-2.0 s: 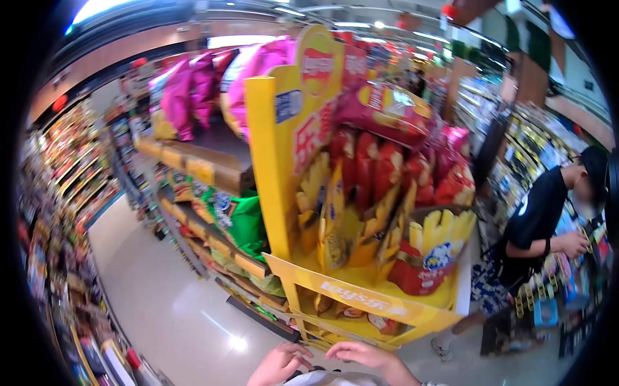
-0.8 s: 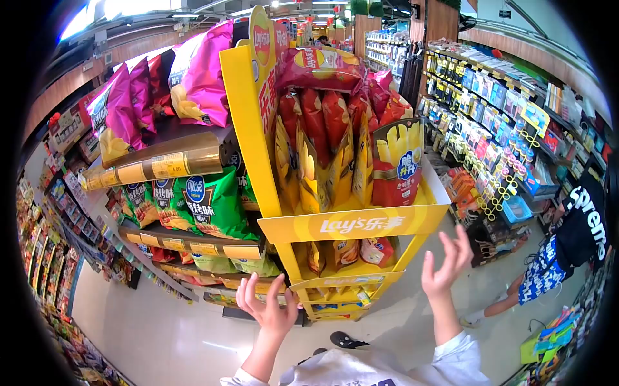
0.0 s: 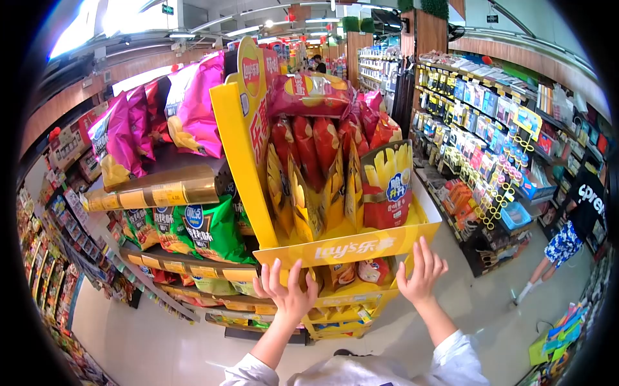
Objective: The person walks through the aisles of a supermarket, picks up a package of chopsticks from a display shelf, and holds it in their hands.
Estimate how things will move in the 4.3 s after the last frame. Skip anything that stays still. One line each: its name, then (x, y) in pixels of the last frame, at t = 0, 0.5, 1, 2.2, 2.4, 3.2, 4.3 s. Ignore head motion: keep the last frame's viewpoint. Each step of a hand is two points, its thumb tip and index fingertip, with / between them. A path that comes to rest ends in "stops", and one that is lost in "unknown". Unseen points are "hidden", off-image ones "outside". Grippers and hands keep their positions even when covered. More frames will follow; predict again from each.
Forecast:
left hand: (305, 275)/(299, 258) (313, 281)/(300, 266) (282, 311)/(262, 304) (142, 379)/(129, 370) (127, 384)/(115, 377) (76, 336)/(75, 335) unknown
right hand: (404, 261)/(412, 244) (400, 273)/(410, 254) (336, 306)/(342, 283) (152, 364)/(153, 357) (144, 364)/(146, 356) (87, 314)/(88, 311) (66, 323)/(69, 323)

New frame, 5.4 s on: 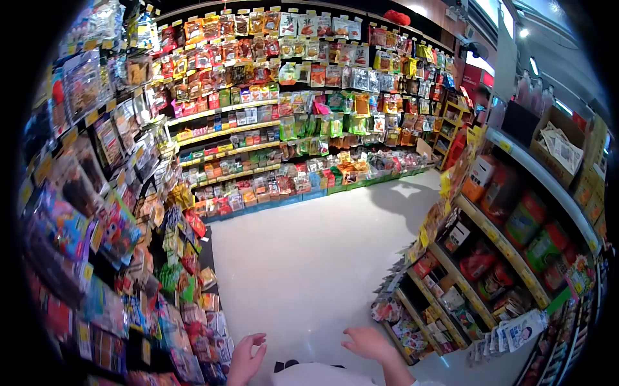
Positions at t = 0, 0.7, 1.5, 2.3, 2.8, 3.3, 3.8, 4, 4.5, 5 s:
left hand: (264, 347)/(262, 336) (269, 231)/(269, 224) (287, 169)/(290, 166) (283, 170)/(288, 170) (280, 168)/(284, 168) (278, 170)/(283, 169) stops
right hand: (343, 344)/(346, 333) (319, 236)/(324, 233) (312, 203)/(319, 205) (298, 204)/(307, 209) (296, 201)/(304, 206) (294, 205)/(302, 210) stops

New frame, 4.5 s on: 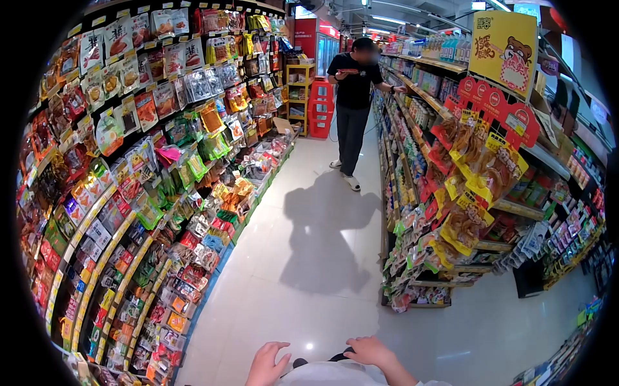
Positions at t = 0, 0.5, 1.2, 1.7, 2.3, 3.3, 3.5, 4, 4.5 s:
left hand: (292, 357)/(289, 346) (290, 357)/(287, 347) (325, 337)/(325, 325) (407, 368)/(406, 356) (459, 385)/(460, 375) (342, 237)/(335, 232) (340, 220)/(334, 215) (345, 159)/(339, 154) (339, 131)/(335, 129)
right hand: (345, 355)/(350, 346) (344, 355)/(349, 345) (369, 360)/(376, 349) (428, 384)/(432, 377) outside (396, 269)/(400, 266) (389, 250)/(393, 250) (384, 172)/(387, 172) (371, 150)/(375, 152)

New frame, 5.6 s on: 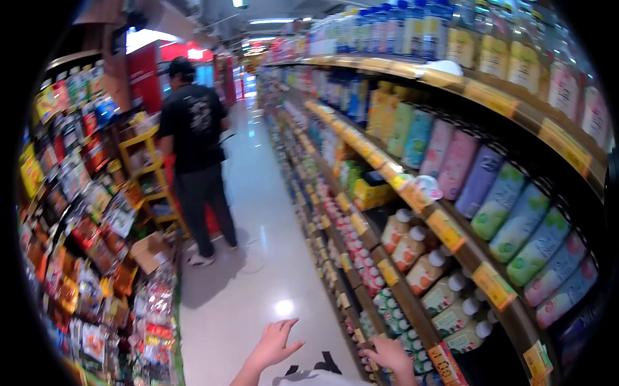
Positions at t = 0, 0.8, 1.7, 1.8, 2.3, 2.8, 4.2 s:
left hand: (303, 343)/(294, 319) outside unknown
right hand: (364, 351)/(373, 346) outside unknown

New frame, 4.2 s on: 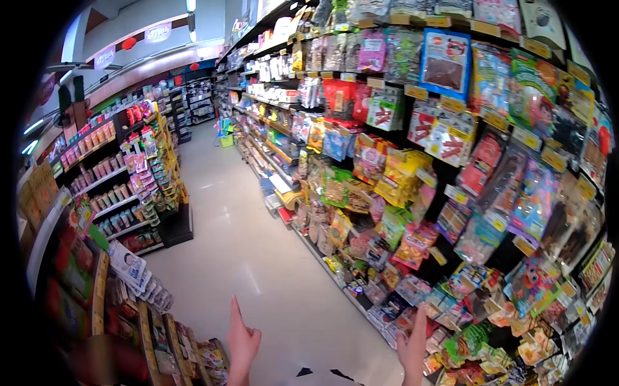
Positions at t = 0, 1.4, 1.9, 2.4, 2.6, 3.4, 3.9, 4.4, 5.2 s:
left hand: (255, 334)/(232, 300) (228, 221)/(218, 211) (197, 200)/(190, 189) (196, 182)/(189, 179) (201, 168)/(191, 166) (197, 153)/(195, 149) (196, 150)/(193, 150) (197, 132)/(194, 131) (194, 123)/(194, 123)
right hand: (400, 332)/(421, 307) (310, 200)/(309, 186) (261, 174)/(261, 162) (234, 160)/(231, 153) (240, 147)/(237, 141) (234, 137)/(235, 135) (225, 143)/(227, 141) (223, 123)/(225, 121) (217, 119)/(219, 113)

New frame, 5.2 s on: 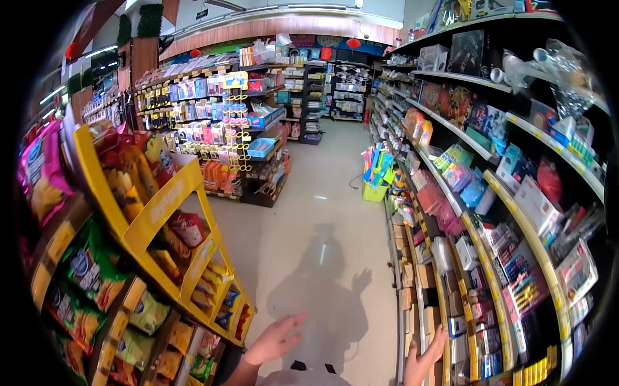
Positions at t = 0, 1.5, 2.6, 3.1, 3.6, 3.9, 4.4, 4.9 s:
left hand: (297, 330)/(299, 317) (313, 168)/(307, 164) (331, 128)/(328, 129) (332, 120)/(331, 120) (324, 112)/(323, 112) (322, 111)/(322, 111) (332, 107)/(332, 108) (330, 101)/(329, 102)
right hand: (419, 347)/(444, 327) (346, 166)/(350, 159) (346, 135)/(349, 129) (350, 128)/(355, 126) (341, 123)/(345, 120) (339, 117)/(341, 115) (346, 112)/(348, 110) (343, 105)/(345, 103)

